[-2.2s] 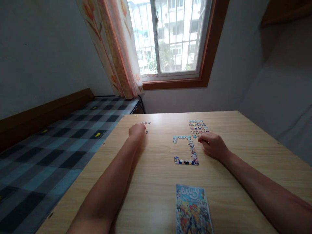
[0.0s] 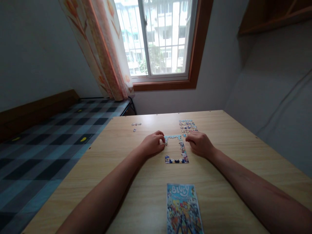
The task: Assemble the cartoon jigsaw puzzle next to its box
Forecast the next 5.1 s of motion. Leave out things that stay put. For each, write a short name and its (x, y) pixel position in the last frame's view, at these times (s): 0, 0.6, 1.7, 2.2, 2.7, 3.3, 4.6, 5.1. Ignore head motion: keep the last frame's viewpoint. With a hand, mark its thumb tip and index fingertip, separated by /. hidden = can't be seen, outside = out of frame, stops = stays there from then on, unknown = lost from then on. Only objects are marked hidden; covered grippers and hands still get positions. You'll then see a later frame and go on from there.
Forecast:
left hand: (163, 145)/(165, 144) (162, 139)/(165, 138) (168, 141)/(166, 131) (165, 137)/(165, 131) (166, 136)/(166, 131) (114, 127)/(119, 125) (146, 129)/(144, 128) (154, 140)/(155, 140)

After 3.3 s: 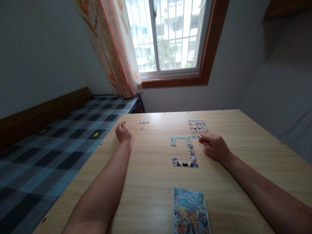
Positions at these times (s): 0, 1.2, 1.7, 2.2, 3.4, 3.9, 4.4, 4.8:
small multicolored jigsaw piece: (147, 122) (147, 122) (147, 122) (147, 122) (163, 142) (162, 143) (166, 146) (172, 146)
left hand: (123, 124)/(127, 122) (154, 128)/(152, 126) (161, 139)/(163, 140) (157, 138)/(160, 136) (161, 143)/(164, 142) (160, 143)/(163, 142) (164, 147)/(167, 145) (171, 149)/(173, 146)

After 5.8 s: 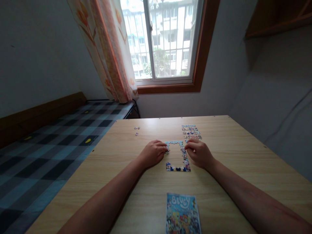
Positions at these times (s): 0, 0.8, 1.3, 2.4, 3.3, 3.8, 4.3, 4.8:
small reddish patterned jigsaw piece: (138, 128) (138, 128) (138, 128) (138, 128) (138, 128) (144, 135) (151, 143) (159, 152)
left hand: (164, 152)/(169, 153) (168, 154)/(168, 154) (167, 154)/(168, 153) (161, 151)/(158, 156) (142, 138)/(139, 135) (144, 132)/(140, 130) (153, 145)/(154, 147) (157, 152)/(160, 152)

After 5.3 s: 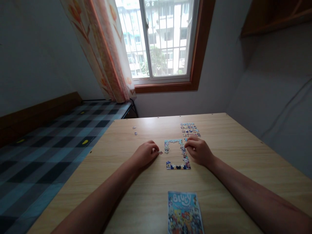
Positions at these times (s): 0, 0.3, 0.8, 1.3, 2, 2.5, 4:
small reddish patterned jigsaw piece: (161, 153) (163, 154) (167, 153) stops
left hand: (158, 152)/(159, 154) (161, 155)/(163, 155) (163, 153)/(166, 154) (166, 154)/(167, 156) (163, 151)/(165, 153) (151, 143)/(153, 141) (134, 128)/(133, 130)

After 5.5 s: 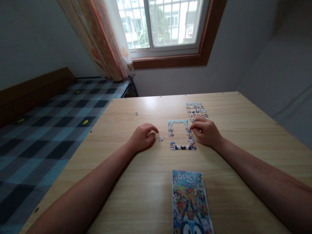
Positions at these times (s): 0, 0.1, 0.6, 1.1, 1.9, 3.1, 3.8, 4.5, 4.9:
small blue-and-white jigsaw piece: (160, 138) (160, 138) (160, 139) (162, 141) (163, 141) (161, 140) (162, 140) (168, 137) (170, 138)
left hand: (152, 135)/(158, 135) (152, 134)/(157, 134) (155, 138)/(164, 138) (161, 142)/(161, 141) (162, 141)/(162, 142) (160, 142)/(162, 141) (159, 141)/(161, 141) (166, 137)/(167, 135) (169, 138)/(170, 136)

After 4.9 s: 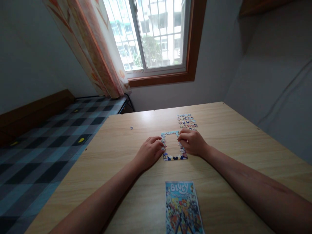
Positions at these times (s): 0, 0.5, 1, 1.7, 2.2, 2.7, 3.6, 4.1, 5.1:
left hand: (163, 150)/(163, 148) (162, 150)/(166, 149) (158, 148)/(162, 147) (154, 148)/(160, 147) (155, 150)/(162, 147) (155, 152)/(164, 150) (129, 134)/(129, 129) (132, 131)/(133, 130) (136, 135)/(136, 133)
right hand: (182, 139)/(179, 144) (181, 140)/(179, 144) (182, 141)/(180, 145) (178, 148)/(172, 150) (173, 152)/(168, 151) (173, 156)/(165, 151) (179, 138)/(174, 138) (180, 139)/(177, 140) (181, 140)/(177, 142)

